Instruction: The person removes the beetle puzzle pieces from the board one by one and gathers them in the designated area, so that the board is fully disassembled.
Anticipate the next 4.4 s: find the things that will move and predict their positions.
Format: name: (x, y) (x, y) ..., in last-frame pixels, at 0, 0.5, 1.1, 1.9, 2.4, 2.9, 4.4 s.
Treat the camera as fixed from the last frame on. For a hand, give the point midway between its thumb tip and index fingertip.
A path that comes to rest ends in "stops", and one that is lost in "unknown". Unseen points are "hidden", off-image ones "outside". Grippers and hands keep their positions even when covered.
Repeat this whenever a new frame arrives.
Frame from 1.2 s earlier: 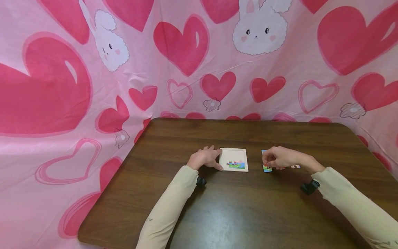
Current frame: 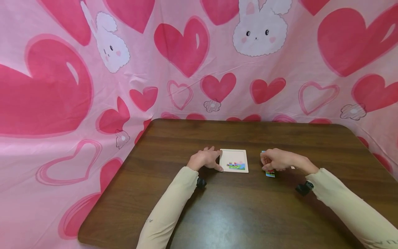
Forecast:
green multicolored puzzle edge piece: (233, 165) (233, 165) (233, 165) (233, 165) (232, 166) (232, 165) (250, 165)
right hand: (266, 169) (252, 165) (241, 163) (236, 167) (235, 167) (236, 165) (255, 165)

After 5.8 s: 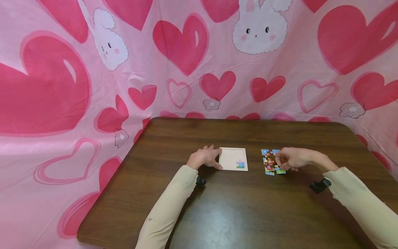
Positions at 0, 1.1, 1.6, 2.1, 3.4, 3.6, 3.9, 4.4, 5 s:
blue, pink and green puzzle corner piece: (240, 164) (240, 164) (240, 164) (240, 164) (240, 164) (240, 164) (241, 164) (240, 163) (250, 160)
right hand: (284, 170) (288, 173) (281, 167) (267, 163) (244, 167) (244, 167) (244, 166) (244, 165) (255, 161)

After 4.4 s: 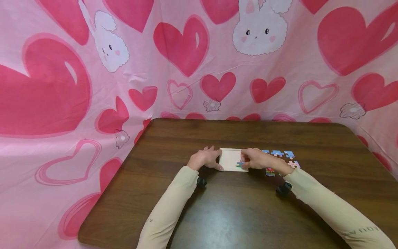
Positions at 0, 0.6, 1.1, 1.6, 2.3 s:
blue, pink and green puzzle corner piece: (241, 164) (251, 160) (267, 162) (277, 162) (293, 170)
right hand: (244, 165) (255, 162) (270, 164) (280, 163) (296, 170)

